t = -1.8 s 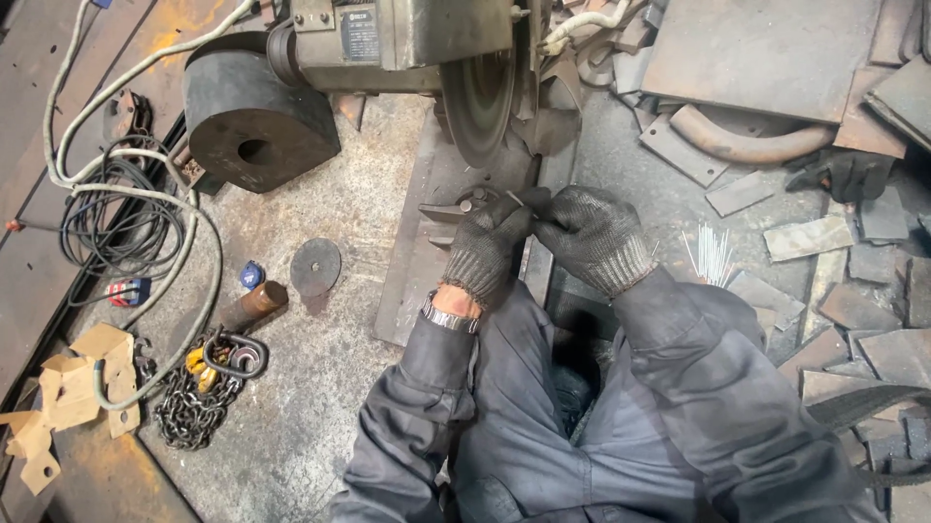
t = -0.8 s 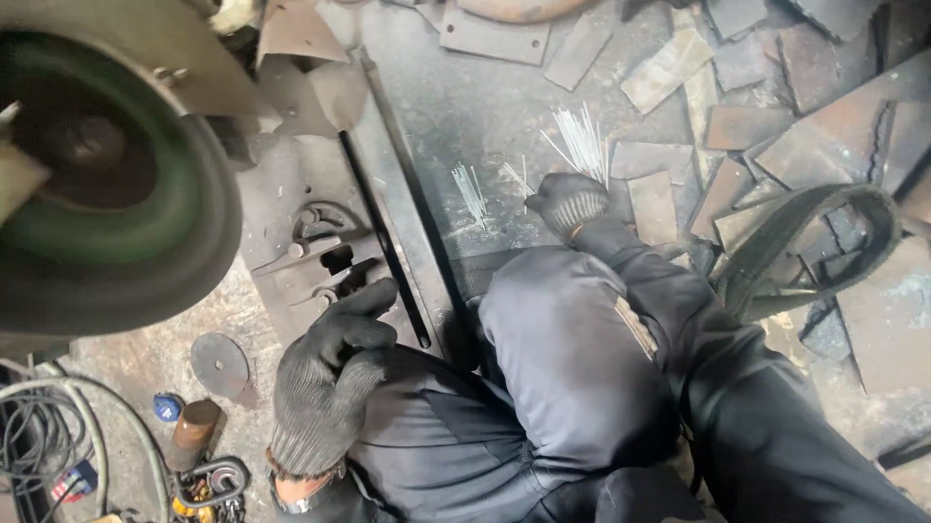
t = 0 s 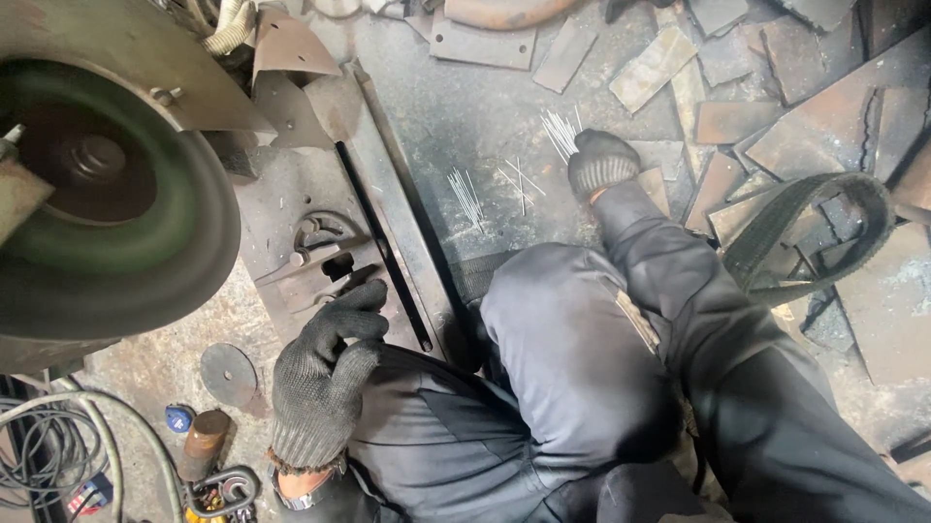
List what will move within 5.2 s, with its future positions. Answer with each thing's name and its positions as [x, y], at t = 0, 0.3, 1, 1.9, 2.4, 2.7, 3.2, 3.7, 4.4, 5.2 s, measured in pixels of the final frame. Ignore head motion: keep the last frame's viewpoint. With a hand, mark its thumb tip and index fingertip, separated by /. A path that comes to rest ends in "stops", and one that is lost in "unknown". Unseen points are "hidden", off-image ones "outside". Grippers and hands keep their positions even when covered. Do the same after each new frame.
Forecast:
thin metal rod: hidden [582, 132] [529, 115] [294, 257] [283, 257] [285, 255] [278, 254] [276, 255] [265, 269] [269, 266]
left hand: [379, 350]/[381, 333] [370, 355]/[378, 340] [369, 360]/[368, 326] [318, 274]/[316, 253] [302, 273]/[299, 254] [299, 273]/[297, 256] [300, 265]/[298, 252] [313, 271]/[311, 266] [285, 277]/[281, 269] [291, 278]/[285, 266]
right hand: [587, 161]/[582, 156] [595, 154]/[593, 150] [561, 158]/[558, 141] [340, 307]/[340, 292] [323, 295]/[335, 288] [339, 285]/[339, 270] [318, 296]/[343, 295] [322, 290]/[339, 286] [304, 303]/[334, 291] [311, 300]/[338, 296]

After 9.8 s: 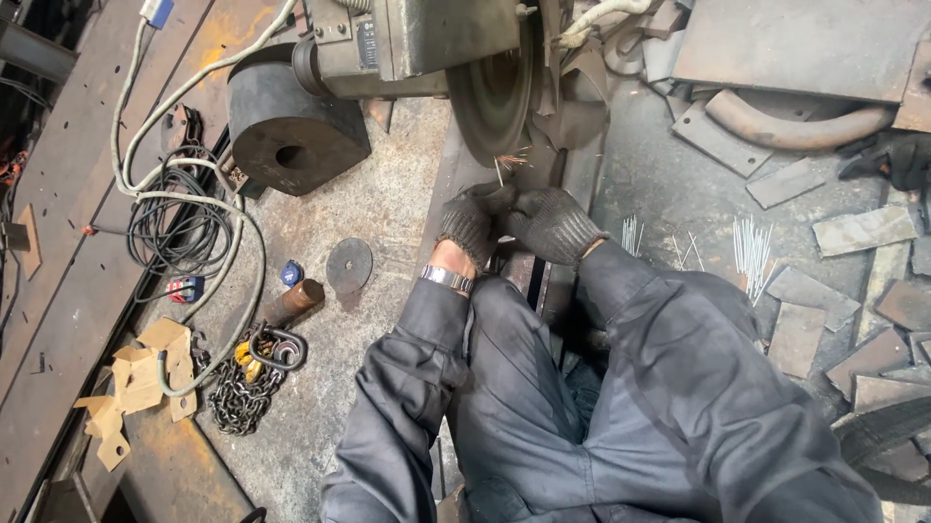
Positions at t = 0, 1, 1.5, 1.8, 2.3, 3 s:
thin metal rod: [499, 173] [504, 170] [502, 169] [508, 171] [500, 170] [499, 198]
left hand: [514, 190]/[511, 182] [521, 187]/[513, 180] [510, 187]/[506, 183] [507, 189]/[507, 185] [516, 185]/[506, 179] [526, 234]/[517, 207]
right hand: [511, 216]/[521, 222] [504, 219]/[523, 228] [510, 218]/[519, 221] [513, 214]/[527, 217] [509, 214]/[526, 222] [508, 232]/[506, 246]

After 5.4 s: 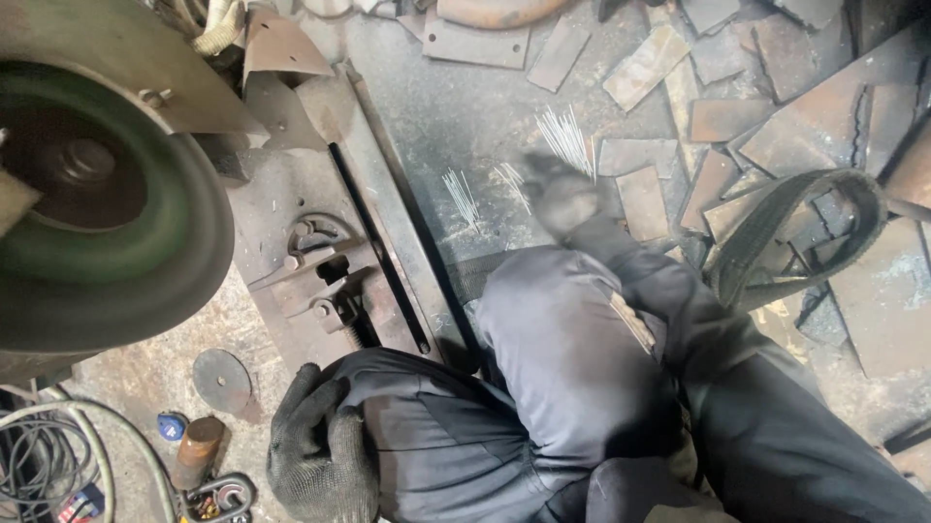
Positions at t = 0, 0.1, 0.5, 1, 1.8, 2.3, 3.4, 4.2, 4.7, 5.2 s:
thin metal rod: hidden hidden hidden [586, 114] [237, 437] [272, 347] [266, 296] [257, 307] [253, 308] [242, 323]
right hand: [529, 184]/[538, 159] [551, 155]/[575, 118] [567, 145]/[571, 137] [576, 128]/[583, 119] [309, 470]/[291, 437] [345, 361]/[333, 356] [306, 344]/[327, 334] [300, 338]/[326, 336] [304, 339]/[329, 332] [292, 370]/[312, 355]

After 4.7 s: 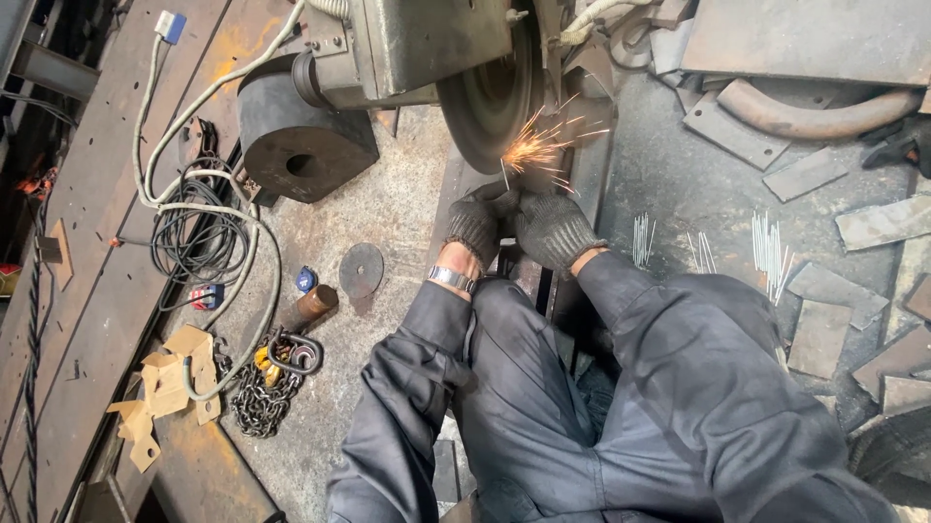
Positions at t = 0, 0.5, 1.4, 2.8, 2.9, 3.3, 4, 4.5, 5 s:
right hand: [520, 213]/[534, 221] [511, 219]/[524, 222] [511, 214]/[523, 216] [504, 220]/[520, 222] [502, 221]/[516, 222] [512, 212]/[529, 219] [505, 220]/[521, 222] [520, 214]/[536, 222] [508, 216]/[529, 220]

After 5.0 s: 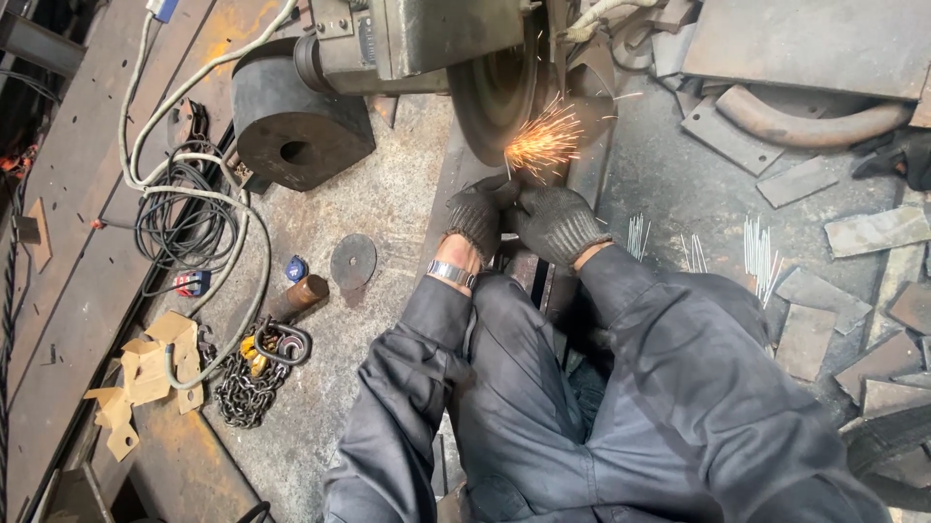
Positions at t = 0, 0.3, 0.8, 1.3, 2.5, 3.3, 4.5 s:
thin metal rod: [509, 169] [506, 170] [508, 165] [506, 169] [508, 168] [506, 165] [500, 189]
left hand: [516, 180]/[511, 173] [512, 187]/[506, 181] [516, 182]/[516, 177] [517, 184]/[513, 176] [518, 184]/[514, 176] [519, 184]/[518, 180] [516, 208]/[508, 197]
right hand: [512, 212]/[533, 217] [506, 220]/[521, 223] [515, 210]/[531, 213] [511, 217]/[529, 219] [509, 213]/[531, 218] [509, 210]/[530, 218] [507, 238]/[510, 242]

